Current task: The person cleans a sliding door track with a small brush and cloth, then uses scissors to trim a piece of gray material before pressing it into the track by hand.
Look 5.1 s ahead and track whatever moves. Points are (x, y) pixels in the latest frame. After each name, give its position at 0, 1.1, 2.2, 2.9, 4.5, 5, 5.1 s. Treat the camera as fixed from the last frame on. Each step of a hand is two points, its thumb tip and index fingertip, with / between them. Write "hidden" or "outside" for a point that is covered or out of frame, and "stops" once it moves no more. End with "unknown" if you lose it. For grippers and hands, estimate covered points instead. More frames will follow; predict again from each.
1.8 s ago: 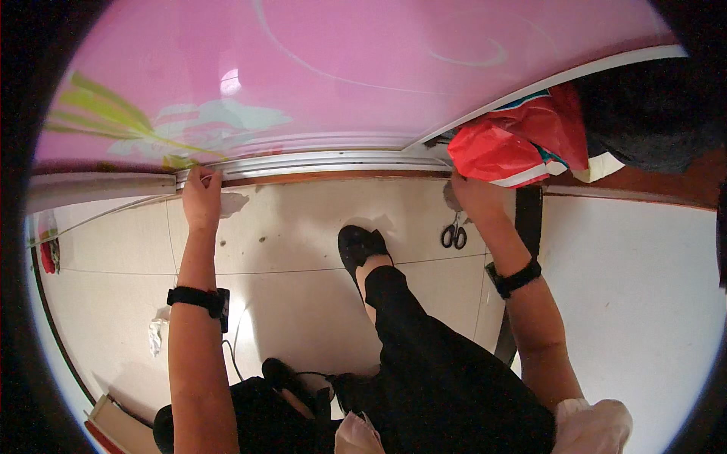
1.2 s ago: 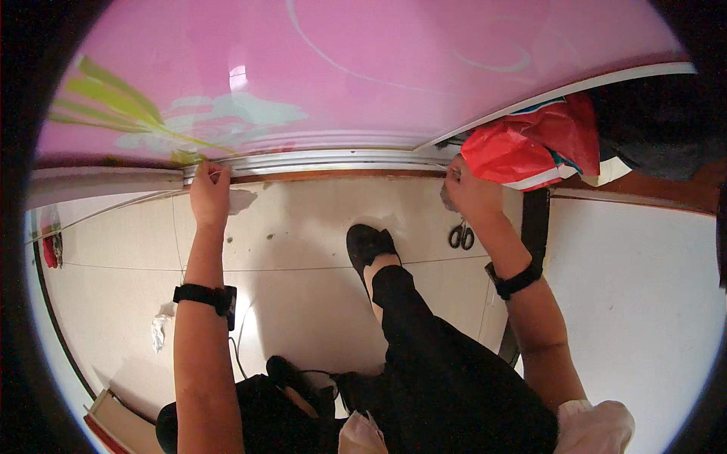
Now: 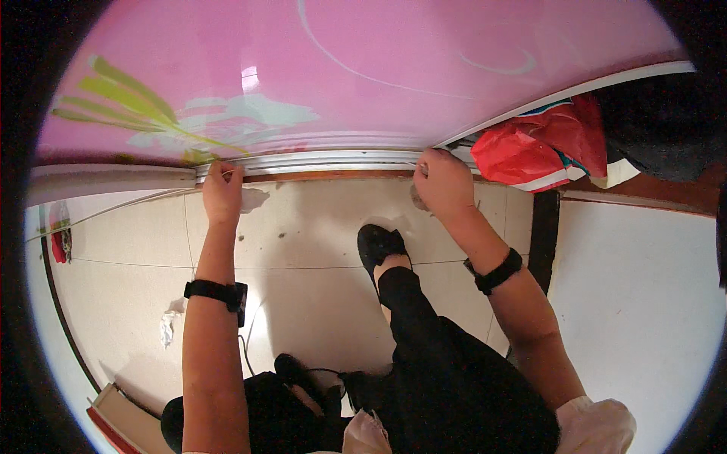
long thin gray sealing strip: (134, 202) (134, 202) (143, 199) (144, 199) (151, 198) stops
dirty gray cloth: (418, 197) (453, 196) (540, 205) (542, 207) (549, 211) (544, 206) (543, 206)
right hand: (422, 169)/(425, 164) (459, 175)/(462, 170) (545, 181)/(549, 178) (545, 188)/(547, 180) (561, 182)/(565, 183) stops

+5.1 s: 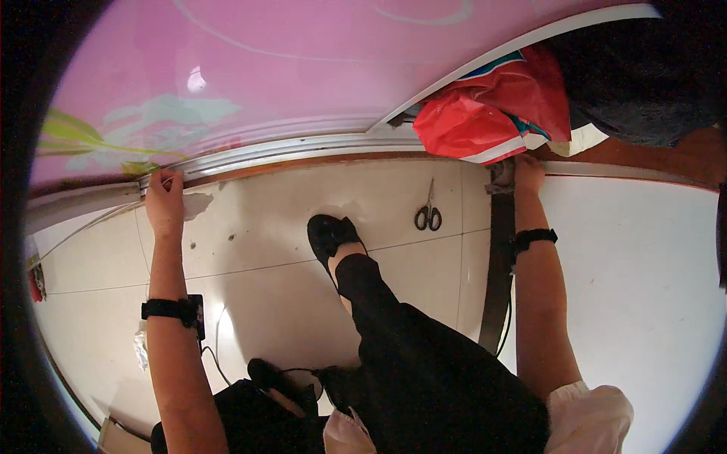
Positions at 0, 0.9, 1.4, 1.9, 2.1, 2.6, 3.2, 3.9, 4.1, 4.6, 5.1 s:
dirty gray cloth: (501, 178) (502, 182) (505, 182) (504, 185) (505, 187) (507, 182) (504, 176) (503, 178) (500, 178) (492, 175) (469, 173)
right hand: (517, 153)/(522, 154) (524, 153)/(523, 154) (520, 154)/(523, 153) (509, 152)/(509, 146) (508, 154)/(511, 149) (510, 155)/(515, 152) (506, 154)/(509, 150) (502, 151)/(507, 145) (494, 150)/(500, 138) (491, 149)/(494, 139) (469, 149)/(473, 138)

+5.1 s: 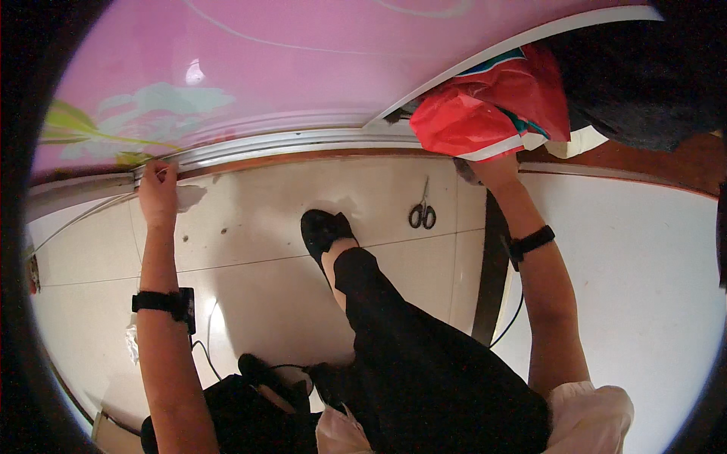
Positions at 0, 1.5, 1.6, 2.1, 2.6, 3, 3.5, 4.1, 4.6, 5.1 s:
long thin gray sealing strip: (98, 207) (72, 220) (75, 218) (82, 215) (86, 212) (87, 211) (89, 211) (85, 212) stops
dirty gray cloth: (466, 171) hidden hidden hidden hidden hidden hidden hidden hidden (285, 204)
crumpled white wipe: (190, 197) (197, 194) (205, 192) (244, 185) (258, 184) (256, 185) (268, 182) (272, 181) (279, 181) (254, 195)
left hand: (172, 163)/(164, 168) (182, 165)/(181, 166) (189, 161)/(187, 163) (229, 153)/(227, 157) (246, 151)/(241, 154) (245, 150)/(241, 151) (256, 149)/(253, 153) (258, 150)/(254, 153) (262, 150)/(257, 154) (263, 145)/(263, 151)
right hand: (466, 148)/(471, 137) (354, 148)/(356, 151) (354, 148)/(357, 149) (348, 148)/(349, 145) (330, 148)/(334, 148) (345, 147)/(345, 144) (323, 152)/(322, 147) (306, 157)/(306, 152) (300, 157)/(304, 155) (276, 163)/(278, 157)

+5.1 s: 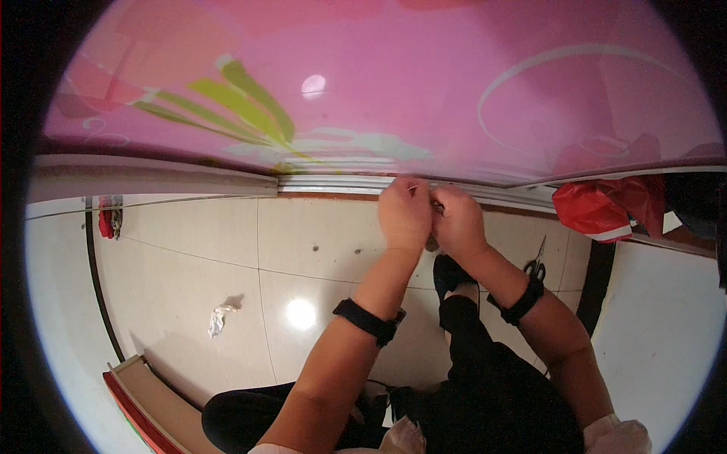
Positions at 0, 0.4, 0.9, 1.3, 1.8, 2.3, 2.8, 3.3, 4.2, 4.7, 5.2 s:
dirty gray cloth: (433, 241) (436, 224) hidden hidden hidden hidden hidden hidden hidden hidden hidden
crumpled white wipe: (403, 226) (384, 234) (370, 225) hidden hidden hidden hidden hidden hidden hidden hidden
left hand: (420, 184)/(416, 189) (385, 202)/(383, 203) (370, 190)/(367, 189) (365, 191)/(363, 190) (387, 191)/(386, 189) (367, 192)/(365, 192) (365, 197)/(366, 194) (359, 193)/(357, 188) (348, 196)/(349, 190) (368, 190)/(367, 187) (377, 189)/(375, 188)
right hand: (431, 203)/(433, 198) (444, 217)/(444, 214) (460, 200)/(462, 202) (456, 199)/(458, 199) (442, 200)/(446, 200) stops

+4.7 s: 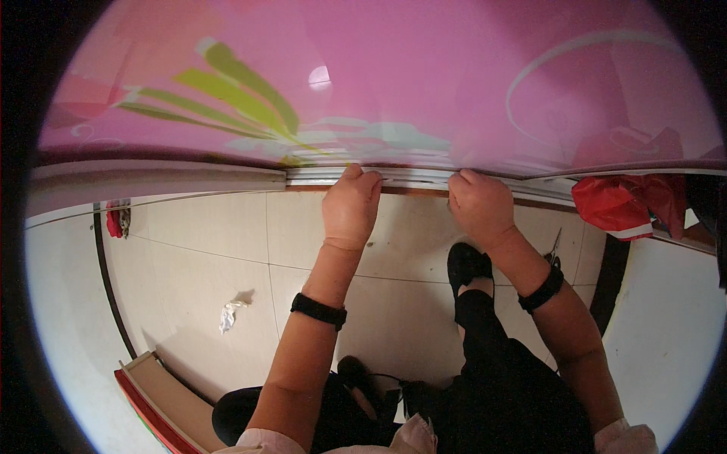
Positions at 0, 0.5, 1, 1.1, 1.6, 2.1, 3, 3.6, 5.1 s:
dirty gray cloth: hidden hidden hidden hidden (422, 222) (434, 259) hidden hidden hidden
crumpled white wipe: hidden hidden hidden hidden hidden (373, 272) (382, 225) hidden (389, 270)
left hand: (377, 183)/(376, 179) (386, 182)/(385, 180) (393, 178)/(390, 178) (394, 177)/(391, 179) (391, 179)/(390, 179) (381, 214)/(380, 213) (374, 188)/(372, 185) (349, 189)/(349, 187) (400, 232)/(406, 238)
right hand: (457, 190)/(463, 192) (454, 191)/(458, 191) (446, 190)/(449, 188) (443, 191)/(446, 189) (422, 187)/(423, 185) (426, 229)/(427, 229) (429, 190)/(430, 186) (421, 186)/(425, 186) (420, 243)/(429, 238)

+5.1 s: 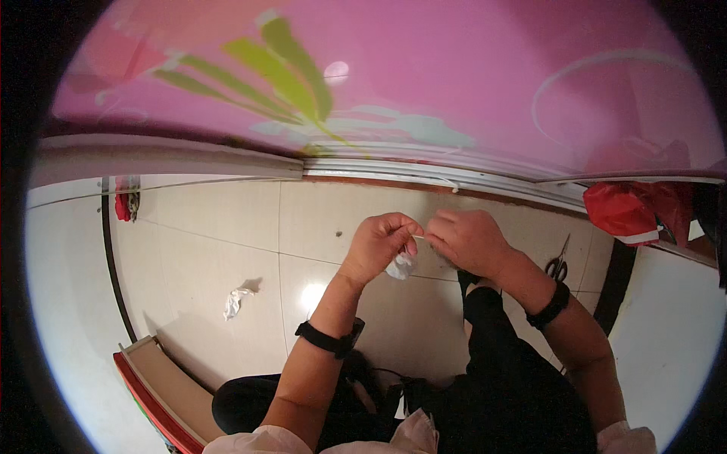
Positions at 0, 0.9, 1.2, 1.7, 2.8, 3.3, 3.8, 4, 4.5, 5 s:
dirty gray cloth: hidden (451, 203) hidden hidden hidden hidden (433, 209) (426, 211) (413, 222) (443, 222)
crumpled white wipe: (401, 264) hidden hidden hidden (391, 206) (397, 207) (403, 207) (408, 207) (393, 211) (372, 211)
left hand: (414, 227)/(420, 234) (367, 186)/(368, 180) (371, 183)/(368, 177) (373, 174)/(371, 173) (385, 172)/(380, 175) (392, 171)/(388, 175) (396, 173)/(391, 175) (397, 174)/(394, 175) (395, 178)/(393, 180) (368, 181)/(366, 181)
right hand: (433, 239)/(443, 235) (458, 190)/(463, 189) (454, 187)/(456, 187) (450, 192)/(454, 188) (444, 187)/(449, 187) (438, 186)/(439, 184) (439, 186)/(440, 184) (432, 182)/(433, 181) (409, 181)/(410, 178) (441, 184)/(444, 186)

